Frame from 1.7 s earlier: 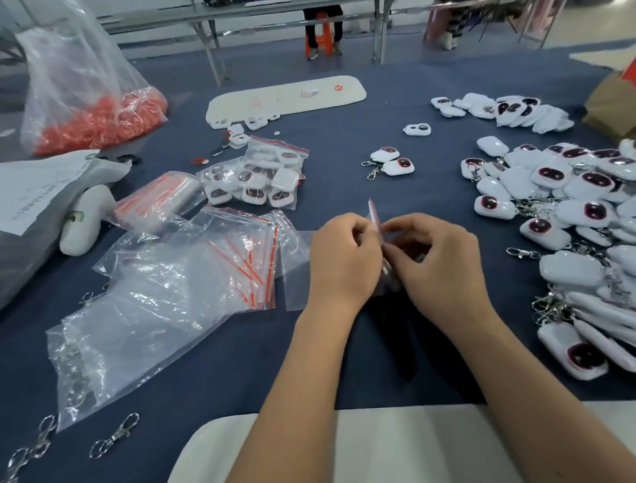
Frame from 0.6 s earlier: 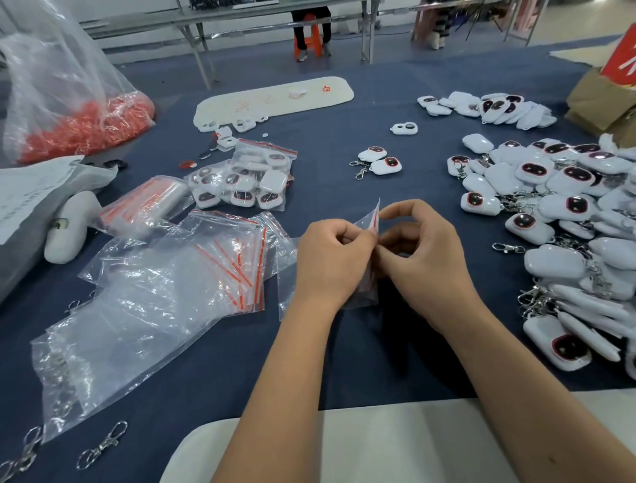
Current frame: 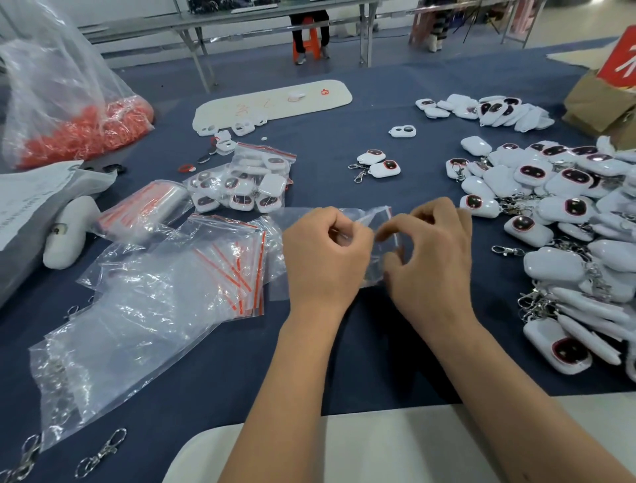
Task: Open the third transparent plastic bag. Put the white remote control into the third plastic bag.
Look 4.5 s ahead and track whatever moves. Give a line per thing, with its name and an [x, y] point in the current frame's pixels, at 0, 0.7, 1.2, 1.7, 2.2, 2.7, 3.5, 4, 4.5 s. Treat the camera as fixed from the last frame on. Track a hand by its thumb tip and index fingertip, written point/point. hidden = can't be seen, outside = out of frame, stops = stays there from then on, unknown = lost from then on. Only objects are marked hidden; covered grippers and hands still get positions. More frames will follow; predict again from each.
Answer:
transparent zip bag: [333, 249] [334, 255] [344, 260] [340, 261] [343, 252] [337, 238] [336, 254] [323, 244] [323, 244]
white keychain remote control: [479, 206] [479, 206] [472, 205] [451, 218] [451, 218] [451, 218] [445, 215] [388, 223] [375, 231]
left hand: [352, 229]/[353, 243] [353, 224]/[354, 220] [319, 231]/[327, 222] [342, 236]/[333, 215] [336, 228]/[332, 215] [333, 212]/[340, 214] [322, 241]/[323, 240] [368, 209]/[377, 222] [363, 218]/[372, 223]
right hand: [399, 251]/[384, 238] [371, 267]/[364, 237] [441, 238]/[446, 194] [364, 256]/[380, 269] [386, 249]/[390, 267] [358, 273]/[341, 233] [437, 226]/[444, 205] [366, 233]/[368, 228] [384, 219]/[377, 226]

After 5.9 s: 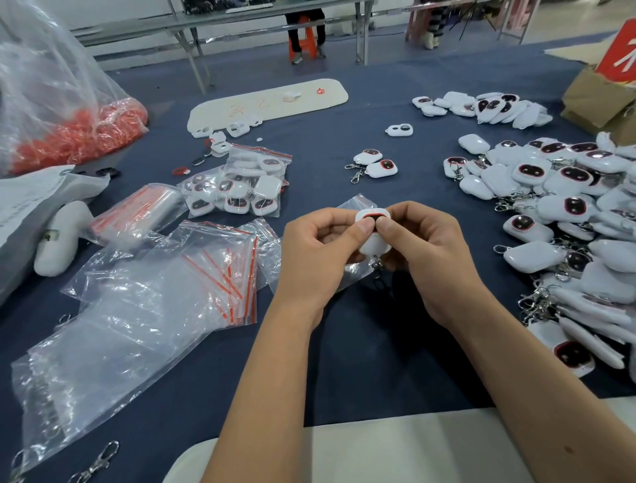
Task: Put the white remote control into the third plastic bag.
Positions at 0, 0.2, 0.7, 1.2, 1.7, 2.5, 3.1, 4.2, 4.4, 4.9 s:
transparent zip bag: [318, 247] [318, 247] [333, 256] [307, 257] [307, 250] [314, 238] [324, 234] [307, 253] [280, 260] [280, 260]
white keychain remote control: [373, 231] [369, 226] [392, 205] [421, 197] [387, 210] [363, 218] hidden hidden [279, 244] [279, 244]
white keychain remote control: [528, 228] [528, 228] [528, 228] [528, 228] [528, 228] [528, 228] hidden [415, 218] [380, 234] [362, 240]
left hand: [366, 224]/[370, 220] [363, 220]/[364, 216] [326, 236]/[326, 231] [394, 236]/[346, 240] [352, 237]/[349, 256] [362, 229]/[359, 237] [356, 217]/[353, 236] [334, 222]/[341, 222] [364, 218]/[370, 220] [355, 233]/[354, 233]
right hand: [379, 220]/[371, 228] [373, 223]/[364, 224] [389, 211]/[387, 206] [416, 199]/[415, 200] [381, 219]/[386, 220] [381, 222]/[374, 228] [471, 242]/[482, 204] [407, 209]/[412, 210] [386, 209]/[377, 215] [377, 226]/[368, 211]

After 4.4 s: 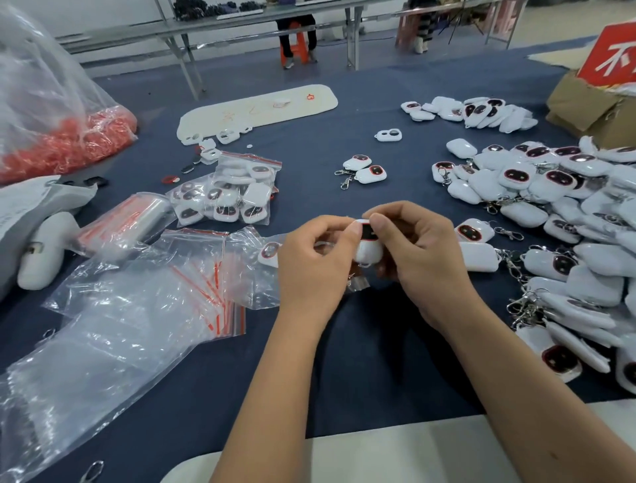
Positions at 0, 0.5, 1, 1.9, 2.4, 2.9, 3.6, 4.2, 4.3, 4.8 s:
transparent zip bag: [273, 269] [273, 269] [273, 269] [273, 269] [273, 269] [273, 269] [288, 267] [279, 266] stops
white keychain remote control: [367, 242] [350, 248] [351, 239] [363, 231] [355, 232] [361, 229] [382, 213] [356, 241] [352, 250] hidden
left hand: [353, 225]/[358, 227] [344, 241]/[343, 241] [343, 236]/[345, 233] [343, 235]/[358, 220] [341, 236]/[349, 224] [345, 231]/[347, 221] [365, 244]/[335, 239] [342, 240]/[342, 243] [340, 240]/[342, 238] [340, 233]/[350, 231]
right hand: [374, 216]/[365, 222] [365, 233]/[356, 218] [364, 226]/[350, 230] [367, 221]/[361, 225] [359, 236]/[353, 217] [364, 233]/[359, 213] [383, 221]/[387, 196] [369, 239]/[355, 227] [363, 245]/[343, 242] [360, 248]/[323, 239]

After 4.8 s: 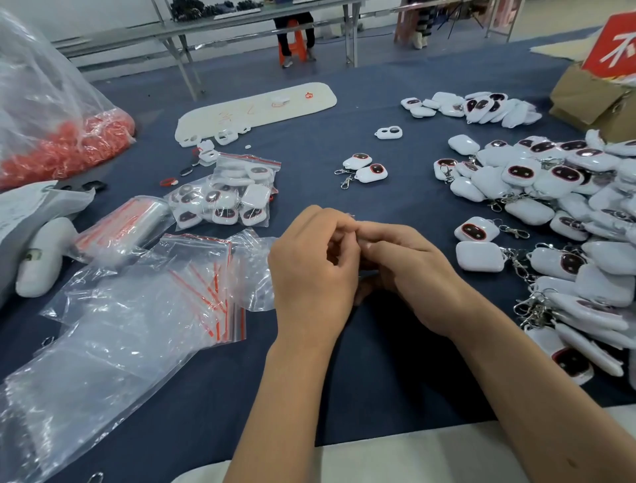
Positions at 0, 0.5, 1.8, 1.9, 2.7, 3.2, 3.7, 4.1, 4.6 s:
white keychain remote control: [476, 230] [476, 230] [356, 239] [355, 239] [369, 230] [333, 179] stops
white keychain remote control: [480, 256] [480, 256] [480, 256] [480, 256] [480, 256] [429, 265] [384, 273] [374, 251] [351, 246]
left hand: [340, 235]/[350, 233] [342, 231]/[345, 232] [343, 237]/[361, 246] [343, 237]/[363, 240] [341, 232]/[348, 233] [347, 233]/[350, 236] [368, 268]/[377, 244] [380, 238]/[381, 256] [335, 222]/[345, 228]
right hand: [362, 249]/[323, 241] [412, 227]/[394, 209] [375, 224]/[357, 228] [370, 226]/[357, 228] [380, 219]/[380, 229] [426, 221]/[414, 196] [404, 250]/[379, 219] [411, 214]/[396, 204] [363, 234]/[353, 223]

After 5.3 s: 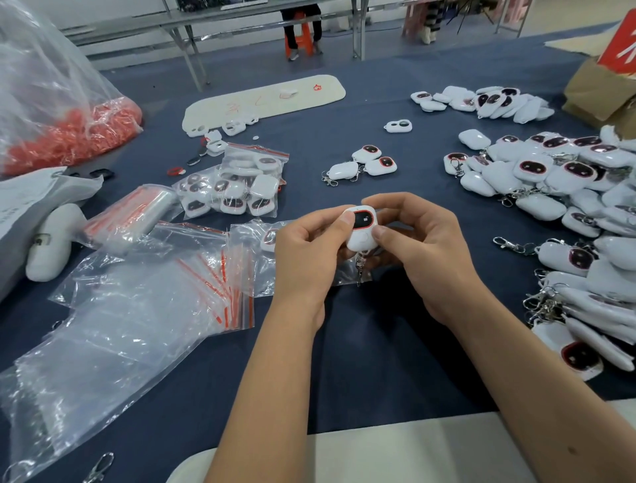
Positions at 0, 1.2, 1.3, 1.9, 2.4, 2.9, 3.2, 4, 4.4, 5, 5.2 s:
transparent zip bag: [276, 259] [276, 259] [276, 259] [276, 259] [276, 259] [276, 259] [295, 250] [297, 251] [298, 247] [288, 257] [288, 257]
white keychain remote control: [362, 228] [362, 223] [367, 221] [366, 225] [376, 223] [376, 221] [383, 214] [381, 209] [365, 219] [343, 234] [336, 239]
white keychain remote control: [541, 206] [541, 206] [541, 206] [541, 206] [541, 206] [541, 206] [541, 206] [541, 206] [541, 206] [473, 208] [452, 209]
left hand: [346, 218]/[357, 212] [352, 221]/[358, 210] [357, 221]/[361, 206] [360, 227]/[358, 207] [375, 236]/[373, 215] [361, 250]/[373, 217] [343, 240]/[349, 222] [346, 235]/[350, 234] [349, 221]/[351, 219] [389, 242]/[396, 243] [414, 270]/[421, 266]
right hand: [374, 231]/[363, 209] [370, 224]/[361, 209] [370, 221]/[365, 211] [371, 225]/[368, 221] [379, 218]/[376, 218] [371, 233]/[370, 210] [380, 222]/[383, 204] [372, 216]/[381, 219] [354, 250]/[345, 250] [469, 230]/[498, 198] [471, 227]/[499, 193]

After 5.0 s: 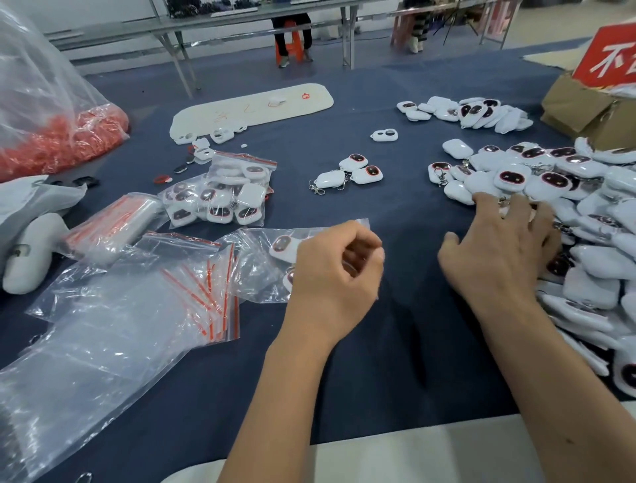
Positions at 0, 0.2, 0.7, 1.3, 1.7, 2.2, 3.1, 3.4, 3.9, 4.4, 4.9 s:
white keychain remote control: [452, 218] [432, 219] [386, 220] [360, 230] [359, 252] [348, 232] [361, 184] stops
white keychain remote control: [548, 185] [548, 185] [548, 185] [548, 185] [548, 185] [548, 185] [529, 206] [474, 218] [365, 279] [363, 312] [373, 255]
left hand: [374, 252]/[380, 252] [399, 279]/[405, 275] [356, 246]/[361, 240] [353, 238]/[349, 256] [342, 237]/[350, 240] [332, 225]/[339, 222] [331, 233]/[339, 242] [334, 236]/[341, 244] [349, 238]/[352, 229] [315, 241]/[325, 233] [355, 267]/[368, 229]
right hand: [452, 238]/[480, 207] [454, 235]/[480, 202] [395, 216]/[390, 199] [372, 220]/[367, 215] [363, 221]/[355, 234] [358, 220]/[351, 221] [449, 234]/[480, 203] [467, 231]/[479, 207] [386, 226]/[377, 248] [346, 336]/[346, 299] [368, 221]/[378, 235]

